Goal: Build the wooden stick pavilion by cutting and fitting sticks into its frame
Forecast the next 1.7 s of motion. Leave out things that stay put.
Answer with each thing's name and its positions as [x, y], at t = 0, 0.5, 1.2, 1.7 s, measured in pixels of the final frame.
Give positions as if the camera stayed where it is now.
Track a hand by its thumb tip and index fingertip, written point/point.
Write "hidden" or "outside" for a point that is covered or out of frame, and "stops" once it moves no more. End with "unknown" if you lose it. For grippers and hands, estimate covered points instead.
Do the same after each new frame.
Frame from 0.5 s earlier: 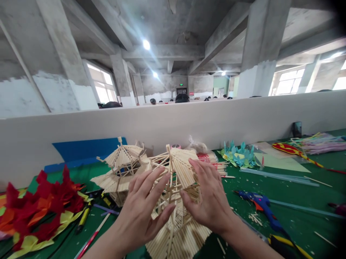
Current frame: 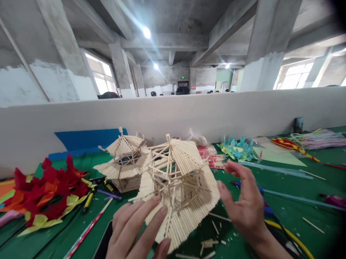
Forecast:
left hand: [158, 230]/[163, 213] outside outside outside
right hand: [221, 183]/[227, 163] [247, 239]/[244, 236] [239, 240]/[237, 223] [232, 245]/[228, 229]

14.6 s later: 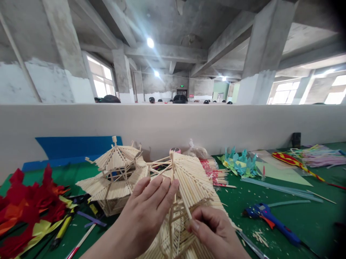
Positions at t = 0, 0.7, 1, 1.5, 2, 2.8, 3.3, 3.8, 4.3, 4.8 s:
short wooden stick: [187, 206] [190, 215] [190, 215] [190, 215] [190, 215] [188, 215] [191, 220] outside outside outside
left hand: [165, 203]/[178, 185] [165, 202]/[178, 185] [165, 202]/[178, 185] [164, 201]/[178, 184] [163, 202]/[178, 185] [159, 203]/[175, 186] outside/[166, 242] unknown
right hand: [189, 224]/[190, 236] [189, 212]/[185, 224] [189, 211]/[185, 222] [189, 209]/[185, 221] [189, 209]/[184, 222] [188, 209]/[184, 222] [190, 217]/[186, 229] outside outside outside

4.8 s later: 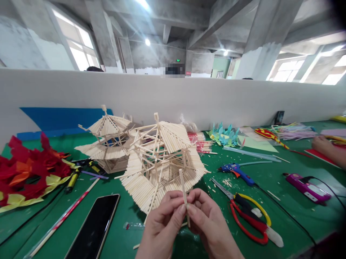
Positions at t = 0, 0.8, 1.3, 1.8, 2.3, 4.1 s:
short wooden stick: [184, 196] [197, 197] [200, 204] [201, 207] [194, 196] [207, 221]
red and yellow handled scissors: [244, 209] [244, 209] [244, 207] [253, 197] [243, 229] [215, 244]
left hand: [186, 210]/[190, 205] [193, 213]/[196, 223] [194, 218]/[200, 227] [194, 220]/[200, 231] [189, 211]/[194, 220] [191, 233]/[197, 250]
right hand: [189, 206]/[189, 206] [208, 200]/[201, 198] [254, 208]/[250, 199] [258, 200]/[257, 199] outside/[242, 220] outside/[210, 236]

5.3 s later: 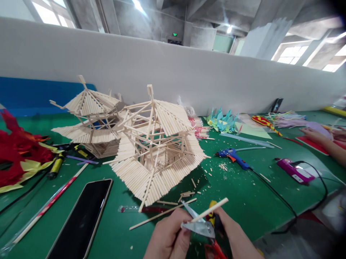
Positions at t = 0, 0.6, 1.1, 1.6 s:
short wooden stick: hidden [203, 197] [208, 202] [208, 203]
red and yellow handled scissors: [210, 229] [205, 220] [210, 226] [209, 227]
right hand: [210, 229]/[205, 215] [202, 246]/[201, 210] [203, 234]/[203, 219] [202, 211]/[198, 220]

